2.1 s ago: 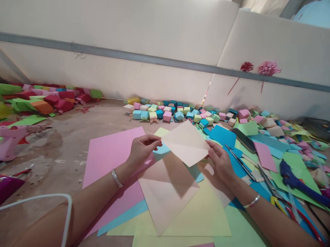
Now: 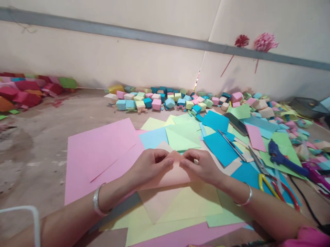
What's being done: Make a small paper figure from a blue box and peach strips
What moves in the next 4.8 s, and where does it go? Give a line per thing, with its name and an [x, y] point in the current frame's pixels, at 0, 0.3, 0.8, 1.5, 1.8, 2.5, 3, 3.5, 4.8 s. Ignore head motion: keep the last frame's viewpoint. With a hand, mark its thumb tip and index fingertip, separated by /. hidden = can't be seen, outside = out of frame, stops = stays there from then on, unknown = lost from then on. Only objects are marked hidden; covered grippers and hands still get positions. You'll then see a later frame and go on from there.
small peach paper square: [173, 173] [173, 175] [181, 161] [183, 167] [180, 168] [179, 168] [181, 167] [182, 166] [176, 146]
left hand: [171, 160]/[165, 169] [173, 161]/[167, 172] [171, 166]/[161, 173] [177, 173]/[180, 172] [181, 191]/[188, 186] [174, 184]/[176, 189] [174, 181]/[182, 182] [174, 180]/[181, 183] [160, 140]/[158, 143]
right hand: [182, 161]/[184, 166] [181, 163]/[182, 170] [192, 145]/[191, 152] [183, 154]/[187, 160] [179, 159]/[186, 163] [179, 159]/[186, 163] [191, 179]/[201, 177] [203, 170]/[204, 168] [192, 136]/[191, 137]

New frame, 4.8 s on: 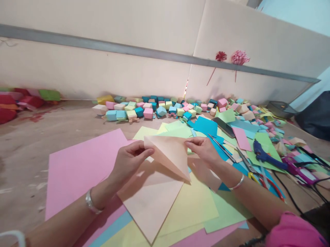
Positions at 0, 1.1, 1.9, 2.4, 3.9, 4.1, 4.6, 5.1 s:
small peach paper square: [170, 154] [170, 175] [168, 174] [170, 174] [166, 172] [167, 167] [164, 170] [167, 167]
left hand: [154, 150]/[152, 152] [158, 184]/[166, 183] [167, 168]/[159, 169] [162, 174]/[161, 176] [156, 171]/[159, 163] [154, 169]/[157, 162] [149, 177]/[149, 176] [159, 177]/[162, 181]
right hand: [185, 143]/[184, 144] [183, 177]/[178, 179] [181, 173]/[181, 177] [182, 174]/[183, 177] [172, 151]/[174, 154] [174, 148]/[176, 150] [172, 153]/[174, 156] [172, 151]/[173, 155]

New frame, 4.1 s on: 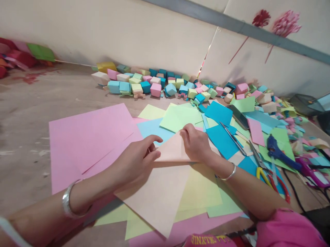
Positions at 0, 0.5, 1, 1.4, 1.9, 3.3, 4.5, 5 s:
small peach paper square: [173, 151] [169, 152] [172, 150] [171, 151] [170, 151] [172, 149] [182, 148] [182, 149]
large peach paper sheet: [156, 191] [156, 191] [156, 191] [156, 191] [127, 205] [137, 190] stops
left hand: [159, 151]/[163, 144] [153, 158]/[153, 157] [164, 160]/[167, 163] [158, 166]/[167, 167] [145, 167]/[154, 173] [176, 176]/[183, 163] [176, 156]/[179, 151] [174, 155]/[179, 149]
right hand: [182, 132]/[183, 135] [178, 137]/[180, 140] [178, 135]/[179, 138] [178, 135]/[178, 137] [178, 135]/[179, 138] [178, 135]/[178, 138] [185, 173]/[178, 159] [207, 180]/[199, 162]

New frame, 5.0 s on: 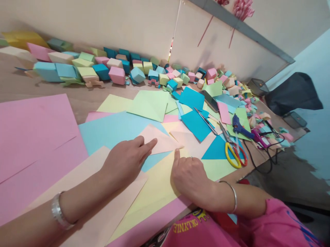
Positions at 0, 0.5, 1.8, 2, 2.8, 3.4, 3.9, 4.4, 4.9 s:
small peach paper square: [157, 141] [157, 141] [146, 141] [148, 141] [155, 129] [150, 139] [150, 139] [146, 133] [151, 132]
right hand: [184, 166]/[176, 151] [186, 164]/[178, 147] [165, 146]/[168, 137] [171, 141]/[169, 138] [176, 133]/[179, 134] [171, 138]/[169, 130] [173, 133]/[169, 127] [170, 139]/[168, 134] [173, 131]/[177, 138]

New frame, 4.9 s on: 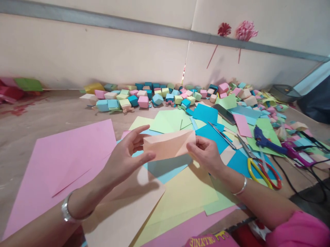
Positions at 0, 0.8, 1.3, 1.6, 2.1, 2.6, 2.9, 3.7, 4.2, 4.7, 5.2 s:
small peach paper square: [169, 145] [169, 156] [168, 163] [167, 164] [167, 164] [166, 161] [168, 161] [171, 162] [167, 162] [168, 161] [171, 161]
left hand: [153, 146]/[150, 130] [157, 151]/[157, 153] [157, 157]/[156, 159] [156, 159]/[156, 161] [155, 156]/[156, 158] [153, 155]/[154, 157] [158, 158]/[157, 165] [168, 161]/[170, 159] [168, 166]/[168, 163] unknown
right hand: [189, 144]/[193, 151] [187, 144]/[189, 149] [186, 148]/[186, 149] [187, 150]/[185, 150] [186, 150]/[185, 153] [184, 149]/[184, 152] [182, 149]/[179, 149] [182, 149]/[179, 153] [176, 163]/[176, 166] [180, 176]/[173, 173] [199, 182]/[186, 167]

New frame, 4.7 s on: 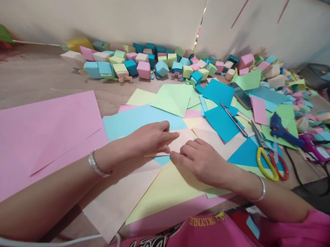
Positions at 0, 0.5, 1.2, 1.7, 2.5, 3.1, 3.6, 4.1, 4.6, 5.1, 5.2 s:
small peach paper square: [170, 143] [172, 142] [173, 142] [170, 144] [168, 125] [177, 139] [177, 137] [180, 131] [176, 133] stops
right hand: [182, 159]/[174, 155] [201, 166]/[189, 149] [187, 159]/[178, 150] [186, 158]/[180, 153] [199, 135]/[189, 129] [189, 132]/[190, 140] [189, 130]/[187, 137] [188, 134]/[183, 131] [186, 143]/[179, 139] [192, 138]/[185, 134] [190, 139]/[184, 140]

